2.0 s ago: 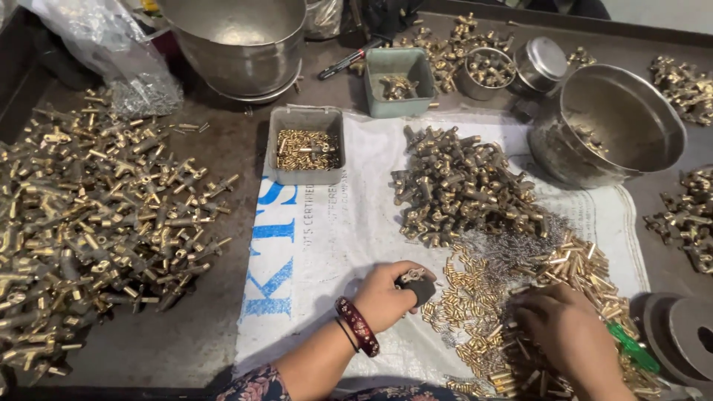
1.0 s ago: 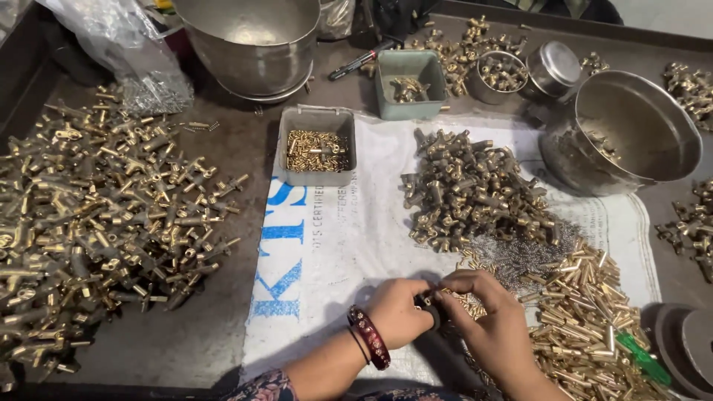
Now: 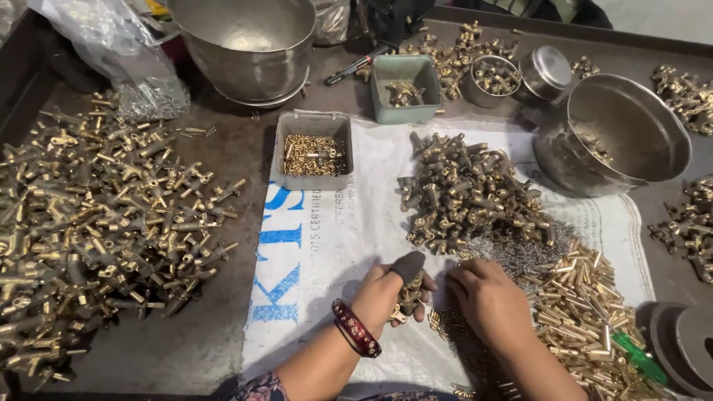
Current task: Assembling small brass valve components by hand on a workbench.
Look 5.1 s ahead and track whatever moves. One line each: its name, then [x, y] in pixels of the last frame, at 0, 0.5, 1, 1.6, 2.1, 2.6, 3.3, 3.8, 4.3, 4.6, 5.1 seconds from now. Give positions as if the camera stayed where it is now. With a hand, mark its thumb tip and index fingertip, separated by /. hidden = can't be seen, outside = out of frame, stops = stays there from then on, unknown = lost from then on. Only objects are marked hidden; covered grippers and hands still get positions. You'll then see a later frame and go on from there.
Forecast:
brass valve body: [409, 294] [419, 300] [415, 306] [403, 317] [393, 295] [402, 310] [414, 333] [411, 333] [408, 333] [406, 333] [398, 325]
brass valve body: hidden hidden hidden [521, 224] [442, 252] [427, 282] [425, 290] [432, 302] [432, 308] [425, 315] [412, 298]
left hand: [416, 256]/[428, 289] [421, 265]/[433, 288] [425, 267]/[432, 292] [429, 281]/[432, 300] [396, 254]/[405, 243] [423, 299]/[429, 274] [439, 299]/[446, 295] [443, 321]/[447, 309] [443, 326]/[451, 310] [437, 291]/[447, 298] [416, 256]/[430, 287]
right hand: [458, 286]/[452, 274] [448, 300]/[450, 285] [437, 303]/[440, 292] [519, 233]/[536, 216] [443, 264]/[443, 252] [446, 283]/[443, 271] [536, 291]/[542, 274] [470, 296]/[462, 284] [464, 301]/[460, 277] [495, 269]/[497, 252] [461, 267]/[458, 257]

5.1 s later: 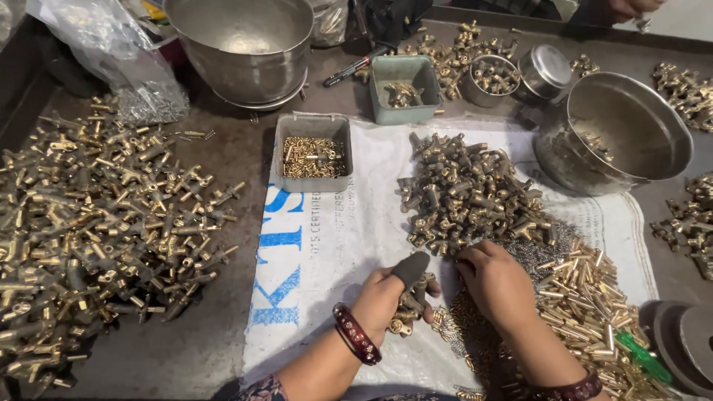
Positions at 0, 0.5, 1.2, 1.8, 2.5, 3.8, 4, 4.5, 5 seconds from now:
brass valve body: [413, 300] [412, 304] [419, 307] [410, 286] [399, 276] hidden hidden hidden hidden
brass valve body: hidden hidden hidden [449, 251] [422, 257] hidden hidden [443, 315] [447, 315]
left hand: [417, 257]/[431, 288] [416, 263]/[428, 278] [427, 271]/[439, 283] [438, 296]/[432, 282] [424, 276]/[425, 259] [167, 237]/[153, 214] [234, 213]/[227, 196] [440, 332]/[454, 320] [447, 335]/[453, 333]
right hand: [462, 268]/[460, 258] [436, 299]/[443, 286] [439, 302]/[443, 295] [459, 257]/[465, 245] [428, 262]/[425, 247] [549, 307]/[549, 287] [529, 289]/[525, 271] [466, 304]/[463, 294] [465, 304]/[465, 301]

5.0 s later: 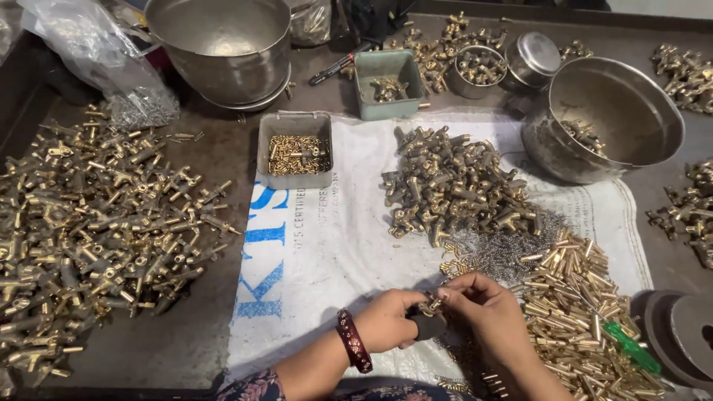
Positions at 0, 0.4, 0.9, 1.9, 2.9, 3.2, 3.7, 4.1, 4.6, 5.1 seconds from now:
brass valve body: [430, 306] [429, 304] [425, 305] [390, 285] [400, 305] [389, 304] hidden hidden hidden hidden
brass valve body: hidden hidden hidden hidden [459, 199] [423, 247] [400, 272] [409, 290] [408, 280] [410, 283]
left hand: [429, 326]/[436, 324] [435, 323]/[435, 318] [425, 326]/[431, 325] [385, 251]/[400, 282] [410, 266]/[417, 300] [399, 262]/[414, 262] [406, 285]/[415, 263] [410, 304]/[422, 281] [412, 296]/[430, 282] [417, 299]/[429, 283]
right hand: [448, 295]/[448, 293] [449, 288]/[448, 288] [441, 299]/[444, 293] [430, 258]/[427, 252] [455, 205]/[461, 182] [436, 269]/[426, 242] [428, 307]/[428, 292] [425, 290]/[426, 281] [559, 265]/[554, 248] [460, 284]/[456, 273]

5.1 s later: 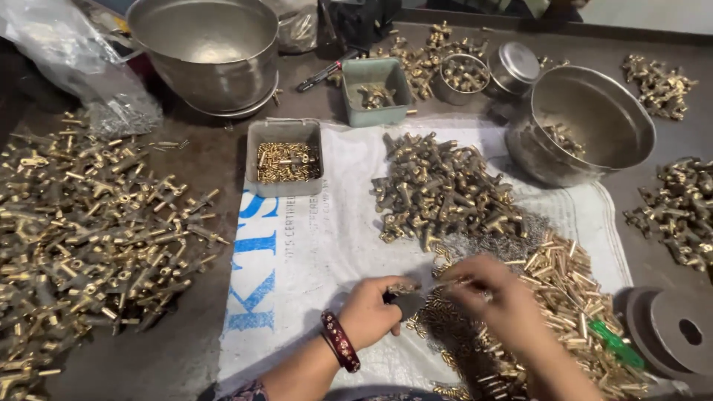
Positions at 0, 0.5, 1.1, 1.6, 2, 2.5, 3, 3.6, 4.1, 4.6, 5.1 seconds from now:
brass valve body: [401, 290] [404, 300] [390, 306] [392, 299] [392, 304] [393, 305] [393, 309] [391, 316] hidden hidden hidden
brass valve body: hidden hidden hidden hidden hidden hidden hidden [444, 237] [408, 261] [394, 286] [394, 292]
brass pin: [444, 285] [409, 292] hidden hidden hidden hidden hidden hidden hidden hidden hidden
left hand: [409, 305]/[420, 289] [408, 318]/[412, 303] [402, 276]/[408, 307] [393, 269]/[405, 306] [390, 269]/[403, 292] [395, 269]/[405, 292] [394, 270]/[404, 293] [405, 278]/[409, 309] [391, 284]/[398, 264] [401, 298]/[402, 276] [402, 302]/[405, 291]
right hand: [451, 290]/[447, 278] [421, 295]/[422, 287] [440, 291]/[437, 282] [430, 291]/[431, 280] [406, 306]/[410, 295] [407, 308]/[409, 297] [405, 305]/[405, 295] [436, 241]/[448, 231] [431, 259]/[429, 254] [407, 242]/[416, 241] [413, 293]/[414, 280]

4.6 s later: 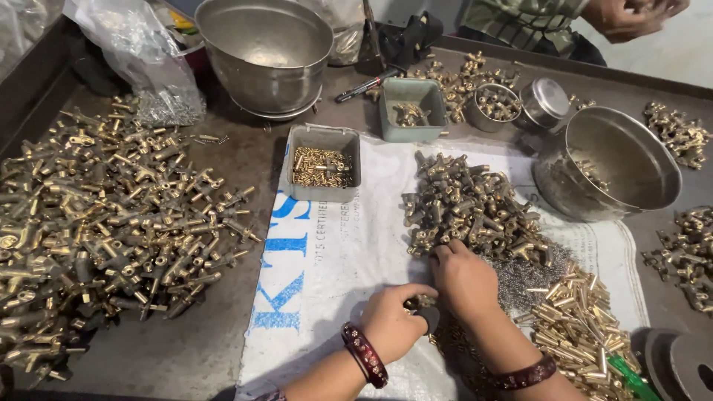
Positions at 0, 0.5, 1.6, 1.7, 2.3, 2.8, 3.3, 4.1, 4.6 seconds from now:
brass valve body: [421, 302] [422, 308] [434, 313] [433, 313] [429, 312] [440, 310] [437, 329] [419, 327] [415, 325]
brass pin: hidden hidden hidden hidden hidden [458, 308] [447, 324] hidden hidden
left hand: [428, 314]/[429, 292] [429, 319]/[432, 308] [446, 328]/[454, 324] [448, 326]/[454, 323] [440, 327]/[447, 320] [444, 327]/[456, 303] [434, 344]/[451, 328] [437, 304]/[443, 315] [428, 287]/[430, 319]
right hand: [433, 260]/[442, 260] [443, 310]/[444, 298] [550, 323]/[553, 300] [547, 320]/[547, 302] [539, 323]/[552, 308] [468, 319]/[462, 307] [464, 323]/[459, 310] [475, 300]/[472, 286] [466, 283]/[465, 275]

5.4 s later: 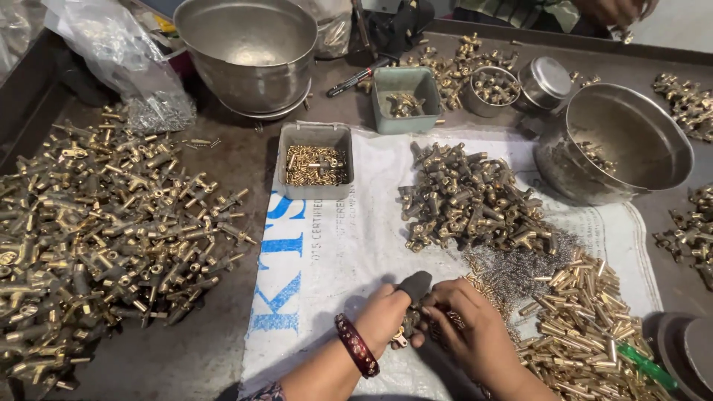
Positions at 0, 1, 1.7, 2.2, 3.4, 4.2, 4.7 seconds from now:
brass valve body: [412, 319] [408, 335] hidden hidden hidden hidden hidden
brass valve body: hidden [504, 204] [424, 273] [435, 288] [421, 288] [430, 296] [433, 303]
left hand: [414, 288]/[431, 296] [437, 295]/[437, 313] [424, 292]/[428, 245] [419, 307]/[429, 279] [431, 305]/[440, 290] [440, 310]/[447, 300] [438, 320]/[447, 304]
right hand: [432, 314]/[433, 302] [509, 202]/[521, 182] [454, 262]/[455, 246] [452, 288]/[452, 277] [499, 297]/[505, 282] [464, 317]/[462, 300] [470, 301]/[467, 284]

